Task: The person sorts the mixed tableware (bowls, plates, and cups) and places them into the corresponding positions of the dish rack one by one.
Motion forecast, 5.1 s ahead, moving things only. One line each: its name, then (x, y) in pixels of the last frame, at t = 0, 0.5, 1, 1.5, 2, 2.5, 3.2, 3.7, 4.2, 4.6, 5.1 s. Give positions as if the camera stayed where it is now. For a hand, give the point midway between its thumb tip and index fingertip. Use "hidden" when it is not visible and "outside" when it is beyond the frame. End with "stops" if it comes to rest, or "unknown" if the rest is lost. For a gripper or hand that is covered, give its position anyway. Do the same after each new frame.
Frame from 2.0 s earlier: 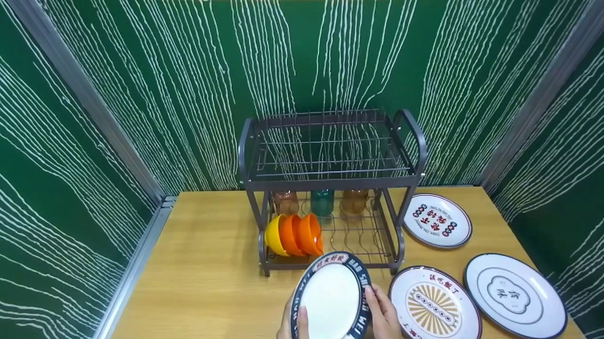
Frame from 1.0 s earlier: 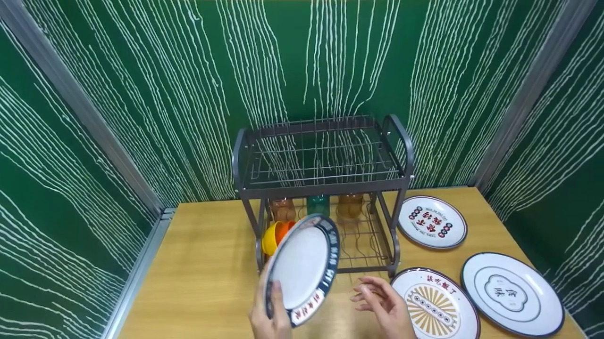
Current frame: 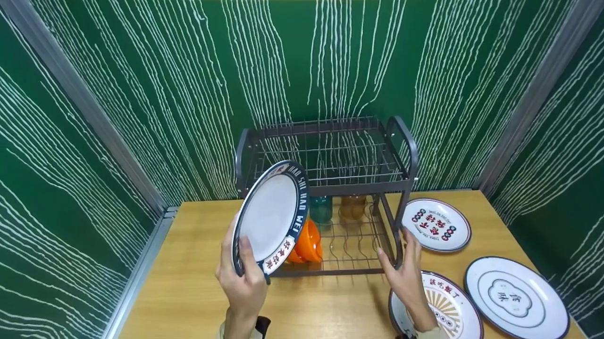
white plate with dark blue lettered rim: (271, 218) (257, 193) (250, 170) (240, 139) (247, 132) (259, 129) (262, 128) (260, 129) stops
left hand: (255, 226) (243, 206) (235, 184) (230, 152) (243, 137) (258, 131) (261, 126) (256, 119) (247, 121) (238, 134) (238, 166)
right hand: (402, 237) (399, 222) (401, 218) (402, 218) (402, 220) (402, 221) (402, 220) (402, 221) (402, 221) (404, 223) (437, 255)

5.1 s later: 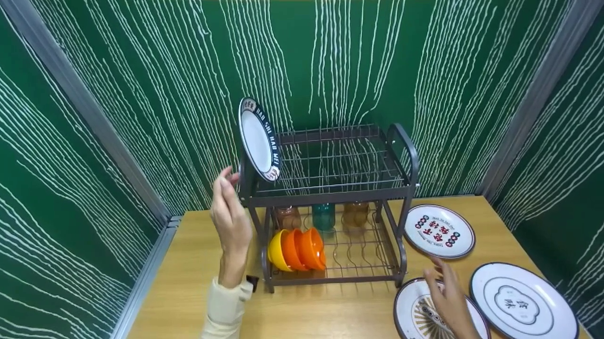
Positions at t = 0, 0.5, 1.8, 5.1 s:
white plate with golden sunburst pattern: (437, 318) (437, 318) (438, 318) (373, 307)
left hand: (242, 174) (261, 212) (289, 268) unknown
right hand: (440, 261) (468, 292) (468, 320) (411, 309)

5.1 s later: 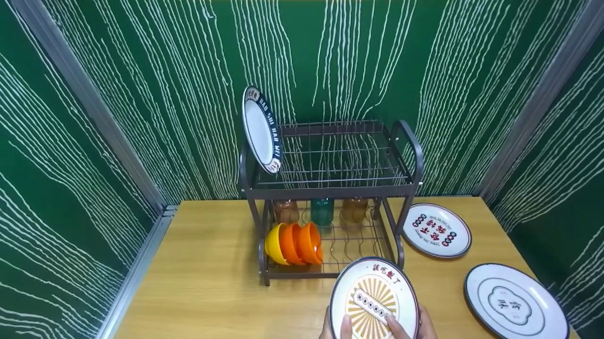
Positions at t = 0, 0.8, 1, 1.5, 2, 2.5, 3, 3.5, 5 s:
white plate with golden sunburst pattern: (374, 304) (356, 286) (350, 282) (332, 260) (316, 236) (308, 213) (299, 188) (288, 168) (277, 125)
right hand: (407, 307) (401, 288) (401, 282) (407, 259) (413, 238) (407, 231) (404, 225) stops

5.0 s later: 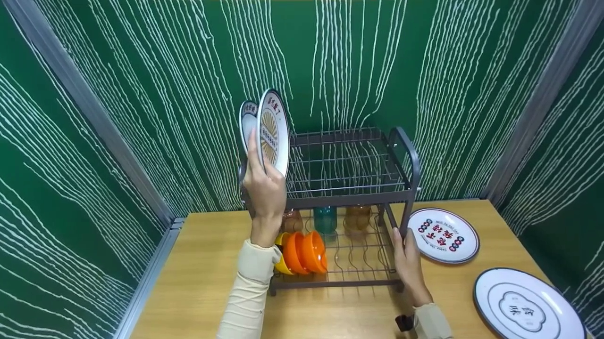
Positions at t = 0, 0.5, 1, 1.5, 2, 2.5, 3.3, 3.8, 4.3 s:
left hand: (271, 143) (283, 143) (280, 141) (282, 137) (284, 139) (290, 149) (307, 186) (318, 214) (333, 245)
right hand: (408, 231) (408, 232) (407, 232) (407, 233) (407, 233) (408, 233) (420, 247) (443, 258) (479, 266)

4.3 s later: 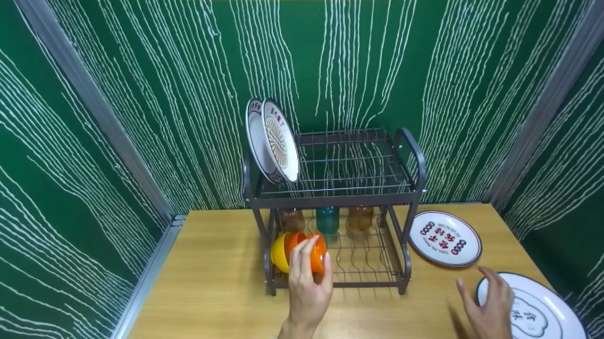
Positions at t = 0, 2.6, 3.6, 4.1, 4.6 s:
white plate with black cloud emblem: (528, 315) hidden hidden (437, 300) (424, 300)
left hand: (337, 245) (365, 309) (399, 295) (408, 287) (400, 285)

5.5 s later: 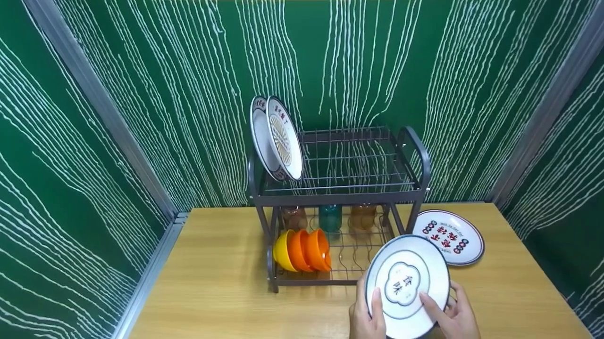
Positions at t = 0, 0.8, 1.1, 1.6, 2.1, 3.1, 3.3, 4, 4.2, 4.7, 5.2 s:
white plate with black cloud emblem: (406, 285) (383, 267) (376, 260) (363, 247) (353, 231) (328, 170) (324, 162) (298, 131) (294, 126) (301, 131) (308, 139)
left hand: (386, 276) (370, 266) (363, 261) (350, 253) (340, 243) (318, 190) (315, 182) (294, 152) (290, 145) (298, 141) (308, 143)
right hand: (442, 282) (424, 265) (427, 249) (424, 237) (417, 233) (414, 236) (414, 236) (413, 236) (413, 236) (416, 235) (458, 234)

